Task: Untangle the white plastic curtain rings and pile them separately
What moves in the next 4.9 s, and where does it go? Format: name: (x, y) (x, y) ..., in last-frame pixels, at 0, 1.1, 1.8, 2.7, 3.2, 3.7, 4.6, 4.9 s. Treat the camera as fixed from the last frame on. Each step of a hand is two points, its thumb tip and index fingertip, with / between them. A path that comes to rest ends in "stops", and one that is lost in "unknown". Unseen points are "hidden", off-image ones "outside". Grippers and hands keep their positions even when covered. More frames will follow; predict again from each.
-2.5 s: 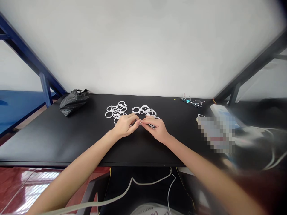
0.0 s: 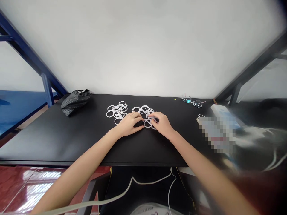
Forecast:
white plastic curtain ring: (148, 120) (146, 117) (148, 118) (148, 118) (128, 108) hidden hidden hidden
left hand: (143, 127)/(145, 122) (143, 121)/(141, 123) (145, 122)/(142, 127) (143, 122)/(144, 126) (125, 107)/(124, 112) (118, 109)/(115, 115) (145, 121)/(145, 122) (142, 119)/(145, 118)
right hand: (153, 119)/(147, 118) (148, 115)/(147, 112) (144, 122)/(144, 116) (144, 123)/(143, 115) (150, 114)/(150, 112) (145, 125)/(144, 122) (147, 118)/(146, 119) (147, 120)/(144, 116)

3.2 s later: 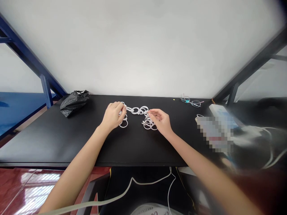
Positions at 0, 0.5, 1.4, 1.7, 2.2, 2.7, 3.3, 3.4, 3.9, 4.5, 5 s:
white plastic curtain ring: hidden hidden (145, 120) (142, 121) (141, 120) (138, 122) (138, 122) (138, 122) (132, 118) hidden hidden
left hand: (125, 108)/(124, 113) (117, 109)/(114, 116) (144, 121)/(145, 122) (141, 119)/(145, 119) (144, 123)/(145, 118) (138, 119)/(138, 123) (138, 119)/(137, 125) (138, 120)/(137, 125) (137, 116)/(133, 119) (130, 116)/(124, 116) (137, 117)/(135, 118)
right hand: (149, 114)/(149, 112) (145, 125)/(143, 122) (146, 119)/(146, 119) (146, 120)/(143, 116) (145, 121)/(144, 122) (143, 124)/(138, 122) (142, 124)/(138, 124) (142, 124)/(138, 124) (144, 122)/(140, 120) (143, 131)/(143, 123) (145, 128)/(141, 121)

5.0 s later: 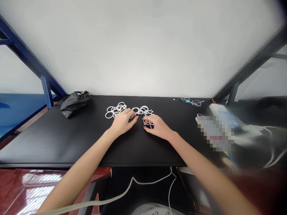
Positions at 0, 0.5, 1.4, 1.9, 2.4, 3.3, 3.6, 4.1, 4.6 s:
white plastic curtain ring: hidden (145, 124) (140, 120) (139, 124) (139, 122) (132, 121) (133, 122) hidden hidden
white plastic curtain ring: hidden hidden hidden hidden hidden hidden hidden (148, 122) (148, 113)
left hand: (137, 117)/(135, 118) (140, 126)/(141, 127) (142, 117)/(143, 120) (141, 118)/(140, 127) (140, 118)/(139, 126) (138, 122)/(136, 120) (141, 123)/(140, 122) (144, 128)/(146, 122) (141, 121)/(143, 116)
right hand: (145, 128)/(142, 122) (146, 125)/(144, 125) (144, 122)/(142, 120) (141, 127)/(139, 125) (141, 125)/(139, 124) (144, 124)/(143, 118) (146, 122)/(143, 120) (147, 122)/(144, 120) (150, 115)/(151, 113)

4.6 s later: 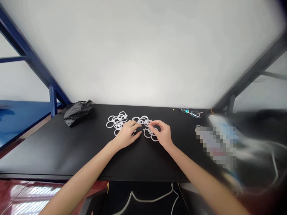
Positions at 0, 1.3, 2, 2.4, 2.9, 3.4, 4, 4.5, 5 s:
white plastic curtain ring: (148, 124) (150, 126) (147, 127) (147, 126) (126, 118) (125, 117) hidden hidden hidden
white plastic curtain ring: hidden hidden hidden hidden (148, 132) (148, 132) (148, 130) (147, 131) (147, 125)
left hand: (141, 132)/(143, 127) (153, 125)/(155, 129) (146, 124)/(145, 133) (146, 124)/(145, 133) (132, 114)/(129, 118) (131, 115)/(128, 116) (143, 130)/(149, 128) (144, 129)/(145, 134) (142, 126)/(144, 127)
right hand: (149, 126)/(151, 124) (153, 125)/(152, 125) (149, 129)/(147, 128) (149, 129)/(147, 127) (155, 122)/(153, 123) (145, 136)/(144, 129) (147, 132)/(147, 127) (149, 131)/(149, 129) (153, 127)/(151, 126)

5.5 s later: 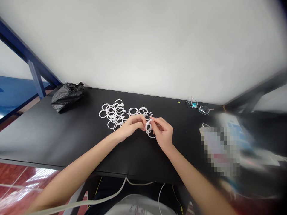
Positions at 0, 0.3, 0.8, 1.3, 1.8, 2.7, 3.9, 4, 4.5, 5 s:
white plastic curtain ring: (148, 126) (145, 129) (141, 119) (142, 124) (141, 124) (116, 109) hidden hidden hidden hidden
white plastic curtain ring: (154, 125) (154, 125) (154, 125) (154, 125) (154, 125) (152, 127) (148, 121) (149, 121) (148, 122) (147, 123)
left hand: (145, 126)/(145, 126) (150, 123)/(141, 125) (145, 116)/(142, 116) (141, 121)/(145, 123) (141, 121)/(142, 126) (123, 108)/(119, 108) (151, 127)/(154, 119) (151, 126)/(154, 118) (149, 127)/(155, 119) (149, 128)/(153, 119)
right hand: (152, 121)/(149, 118) (149, 124)/(144, 119) (147, 126)/(145, 122) (145, 128)/(144, 127) (145, 128)/(143, 129) (154, 123)/(152, 120) (152, 122)/(148, 121) (151, 122)/(148, 122) (152, 122)/(150, 121) (151, 123)/(150, 123)

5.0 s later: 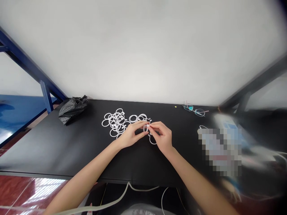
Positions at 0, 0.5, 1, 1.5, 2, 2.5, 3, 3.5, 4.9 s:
white plastic curtain ring: (146, 128) (146, 129) (132, 119) hidden hidden hidden hidden hidden hidden
white plastic curtain ring: (153, 139) (153, 139) (153, 139) (153, 139) (150, 138) (150, 129) (145, 128) (145, 129) (129, 114)
left hand: (148, 132)/(151, 124) (148, 132)/(151, 125) (135, 122)/(137, 115) (121, 117)/(119, 114) (138, 121)/(138, 117) (152, 133)/(153, 128) (147, 133)/(149, 124) (148, 133)/(149, 126) (141, 129)/(144, 125)
right hand: (150, 128)/(149, 128) (150, 128)/(149, 129) (148, 133)/(150, 131) (148, 136)/(150, 135) (149, 132)/(148, 134) (151, 127)/(148, 126) (150, 129)/(148, 129) (150, 128)/(148, 131) (149, 126)/(146, 124)

